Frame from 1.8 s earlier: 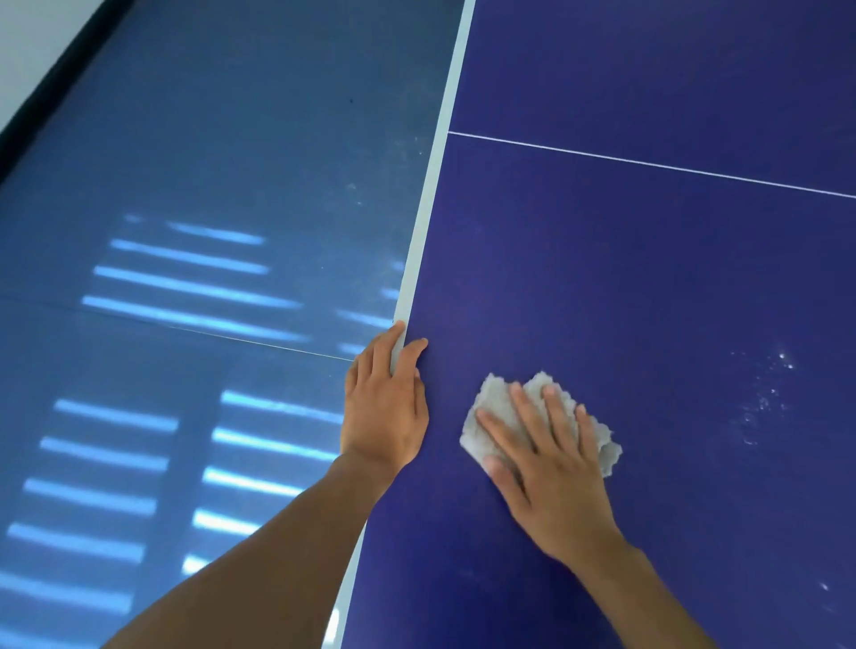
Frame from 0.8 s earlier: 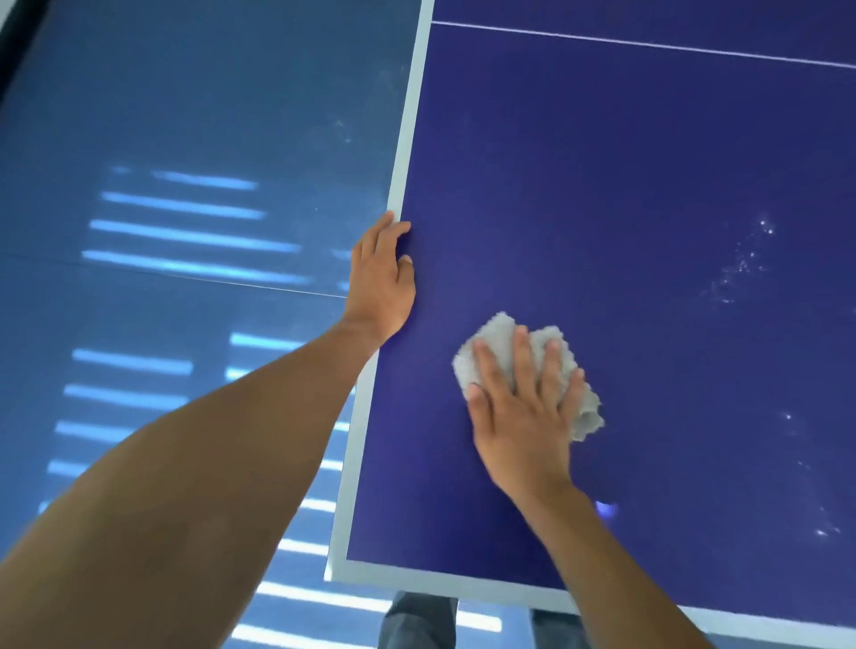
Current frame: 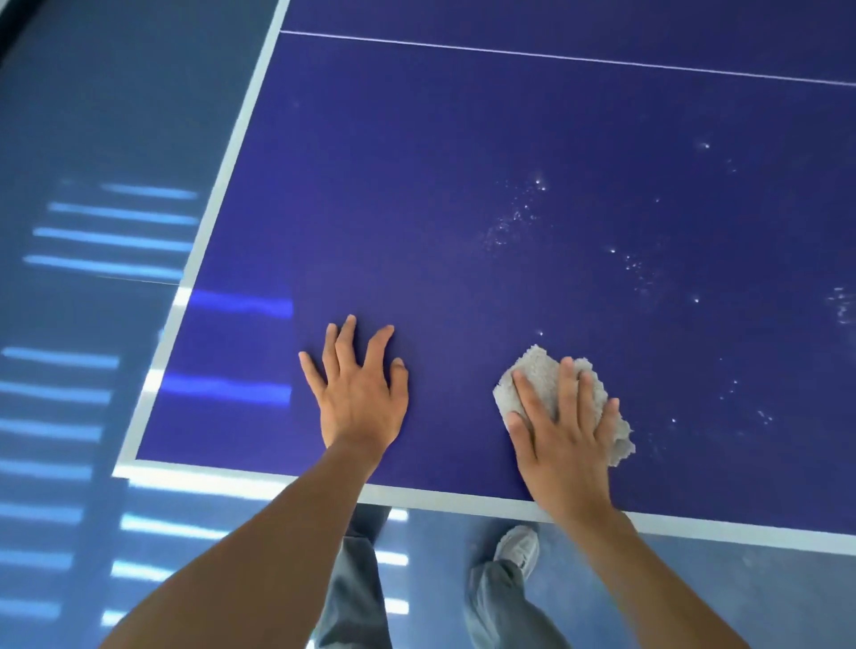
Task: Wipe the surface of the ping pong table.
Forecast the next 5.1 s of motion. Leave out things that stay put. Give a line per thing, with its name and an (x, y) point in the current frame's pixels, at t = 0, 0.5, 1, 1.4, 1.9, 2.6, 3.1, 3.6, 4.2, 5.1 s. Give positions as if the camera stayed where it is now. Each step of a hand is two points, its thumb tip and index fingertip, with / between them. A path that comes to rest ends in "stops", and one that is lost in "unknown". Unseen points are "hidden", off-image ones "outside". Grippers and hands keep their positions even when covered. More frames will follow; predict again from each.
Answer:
light gray cleaning cloth: (562, 407) (576, 398) (524, 361) (552, 385) (539, 457) (486, 398) (457, 283) (503, 219) (538, 190) (512, 155)
left hand: (392, 364)/(384, 331) (389, 360)/(377, 332) (388, 360)/(377, 333) (387, 359)/(378, 333) (386, 359)/(378, 332) (386, 361)/(378, 333) (386, 360)/(379, 334) (386, 360)/(378, 332) (420, 241)/(414, 218) (426, 230)/(411, 216)
right hand: (521, 410)/(524, 375) (535, 417)/(531, 377) (509, 398)/(515, 387) (582, 358)/(584, 338) (502, 463)/(502, 409) (450, 410)/(452, 353) (423, 284)/(438, 240) (473, 209)/(504, 180) (509, 177)/(540, 152) (486, 171)/(476, 139)

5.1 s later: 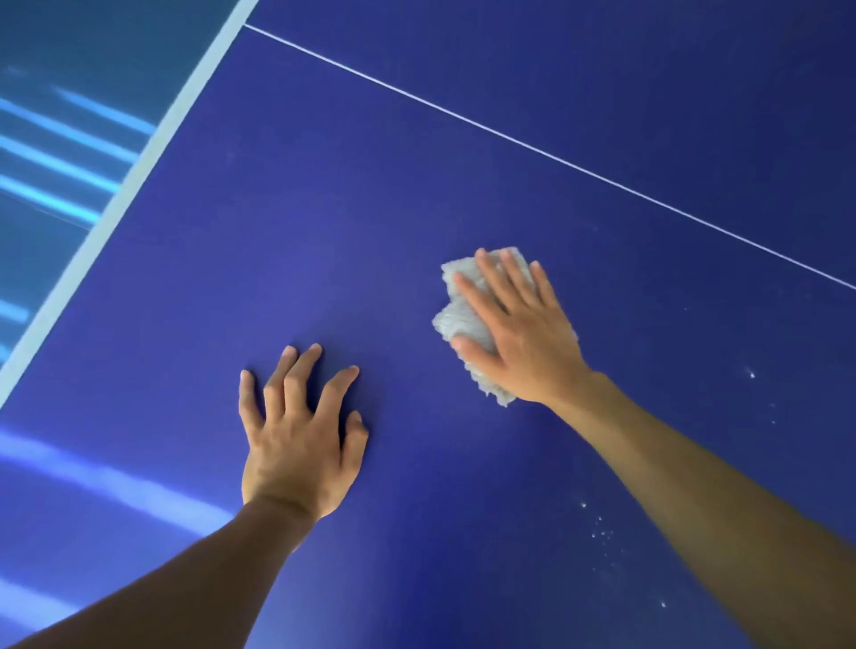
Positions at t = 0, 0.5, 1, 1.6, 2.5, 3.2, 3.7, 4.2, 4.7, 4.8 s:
light gray cleaning cloth: (500, 324) (460, 342) (565, 329) (504, 573) outside outside (621, 533) (658, 530) outside outside
left hand: (347, 413)/(340, 371) (345, 412)/(338, 372) (347, 413)/(340, 370) (328, 411)/(328, 365) (459, 611)/(460, 557) (451, 602)/(455, 553) (451, 602)/(453, 549) (452, 603)/(454, 549) (442, 602)/(446, 549) (441, 601)/(445, 549)
right hand: (459, 337)/(463, 278) (425, 339)/(427, 289) (534, 309)/(567, 273) (467, 550)/(502, 498) outside outside/(603, 614) (585, 519)/(625, 467) (625, 517)/(652, 461) outside outside

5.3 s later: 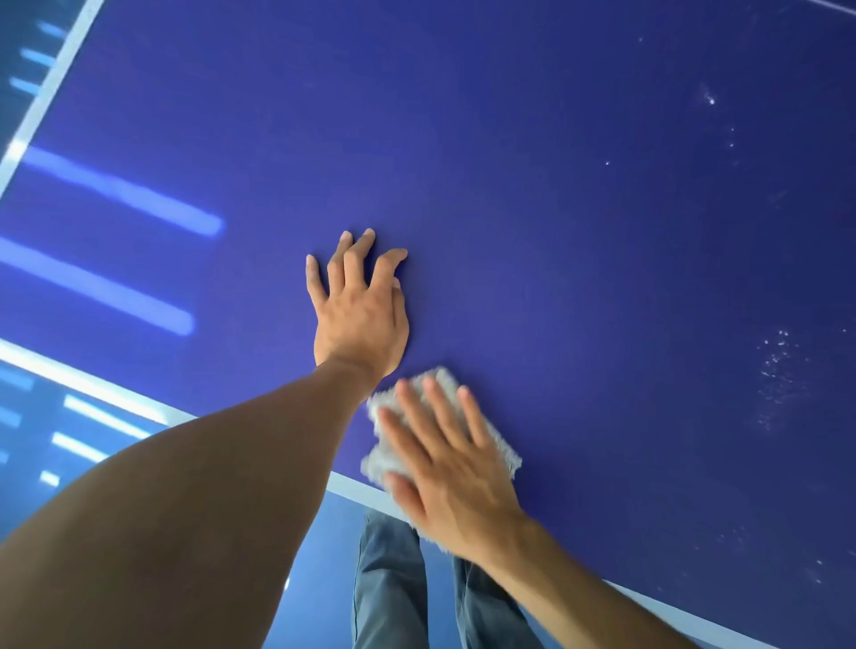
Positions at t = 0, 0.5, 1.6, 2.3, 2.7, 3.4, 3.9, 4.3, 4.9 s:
light gray cleaning cloth: (439, 452) (633, 276) (625, 185) (669, 116) (634, 20) (605, 74) (825, 65) (730, 236) (671, 387)
left hand: (384, 285)/(392, 256) (385, 285)/(391, 257) (501, 134)/(507, 102) (513, 113)/(513, 92) (515, 111)/(510, 96) (514, 113)/(507, 97) (515, 115)/(507, 96) (521, 112)/(510, 93) (561, 211)/(556, 182)
right hand: (394, 465)/(391, 402) (594, 258)/(622, 215) (588, 177)/(599, 136) (629, 104)/(642, 67) (602, 0)/outside (568, 67)/(578, 24) (803, 28)/(853, 8) (682, 231)/(691, 189) (626, 382)/(634, 328)

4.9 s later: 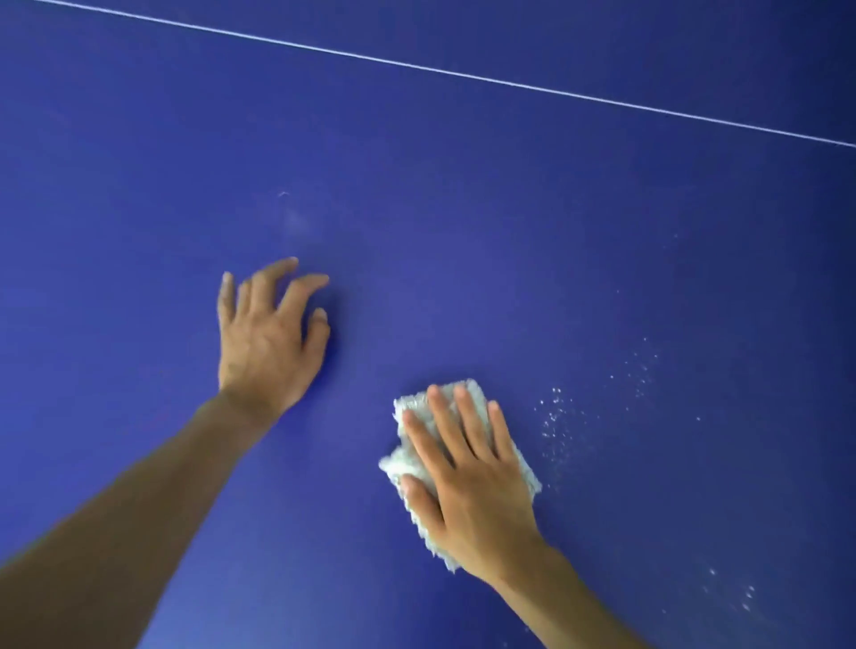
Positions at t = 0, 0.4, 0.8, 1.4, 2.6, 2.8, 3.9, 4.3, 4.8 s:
light gray cleaning cloth: (456, 468) (589, 429) (552, 618) outside outside outside (632, 578) (748, 500) (702, 474)
left hand: (309, 313)/(308, 283) (364, 570)/(352, 523) (364, 572)/(348, 521) (365, 573)/(353, 520) (476, 643)/(478, 592) outside/(544, 586) (532, 640)/(521, 576) (548, 566)/(531, 526) (536, 347)/(541, 309)
right hand: (412, 472)/(415, 412) (547, 413)/(569, 366) (504, 629)/(491, 556) outside/(469, 622) (573, 642)/(601, 572) outside/(663, 626) (585, 588)/(587, 512) (703, 486)/(725, 429) (655, 460)/(677, 407)

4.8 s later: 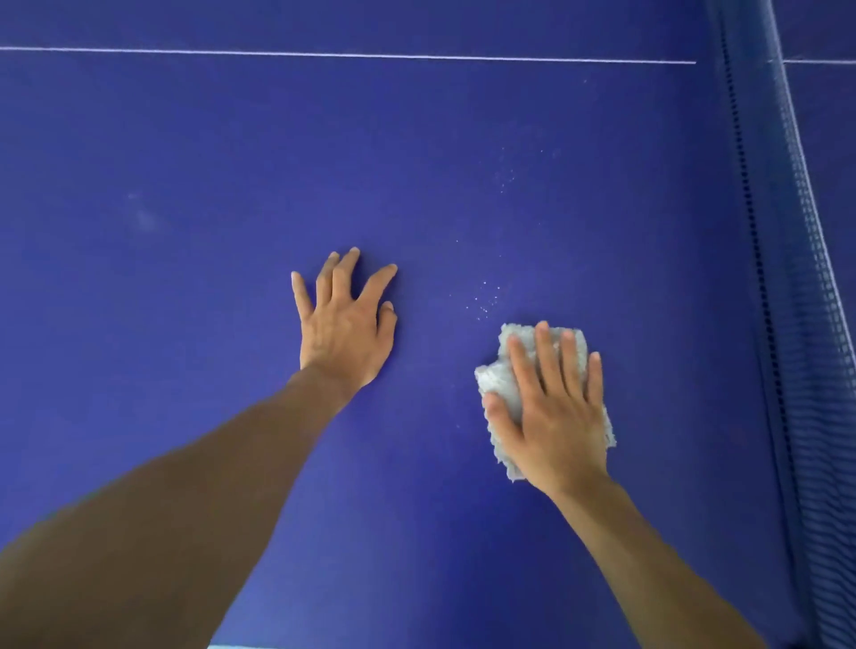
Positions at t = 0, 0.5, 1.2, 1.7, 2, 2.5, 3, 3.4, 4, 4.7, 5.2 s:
light gray cleaning cloth: (543, 399) (502, 400) (490, 441) (479, 311) (584, 207) (583, 171) (565, 144) (453, 133) (489, 204) (500, 412) (579, 556)
left hand: (379, 303)/(383, 267) (364, 275)/(376, 250) (349, 276)/(369, 267) (397, 215)/(395, 183) (405, 207)/(397, 178) (404, 207)/(397, 178) (403, 203)/(396, 180) (385, 200)/(375, 172) (383, 198)/(377, 176) (248, 507)/(250, 467) (229, 574)/(214, 529)
right hand: (499, 393)/(522, 341) (459, 406)/(461, 349) (448, 457)/(436, 399) (440, 316)/(443, 267) (544, 193)/(581, 160) (543, 160)/(565, 127) (527, 140)/(538, 102) (418, 137)/(414, 100) (448, 204)/(450, 166) (453, 402)/(474, 353) (531, 552)/(540, 487)

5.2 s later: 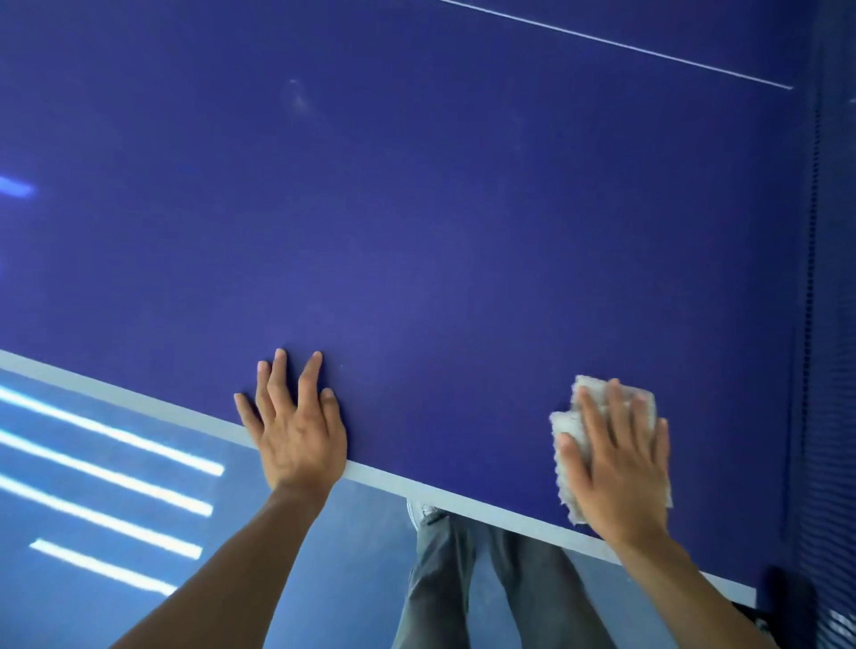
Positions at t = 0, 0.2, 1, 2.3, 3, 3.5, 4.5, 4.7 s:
light gray cleaning cloth: (610, 450) (590, 408) (691, 376) (705, 351) (670, 311) (544, 173) (289, 348) (396, 409)
left hand: (319, 391)/(308, 359) (316, 392)/(305, 360) (580, 461)/(572, 423) (581, 459)/(569, 425) (523, 414)/(520, 382) (290, 354)/(279, 332) (234, 400)/(221, 378) (311, 431)/(295, 403)
right hand: (569, 438)/(583, 396) (559, 380)/(590, 355) (662, 355)/(687, 324) (674, 329)/(695, 298) (632, 299)/(642, 263) (509, 153)/(536, 128) (248, 366)/(242, 324) (351, 428)/(347, 377)

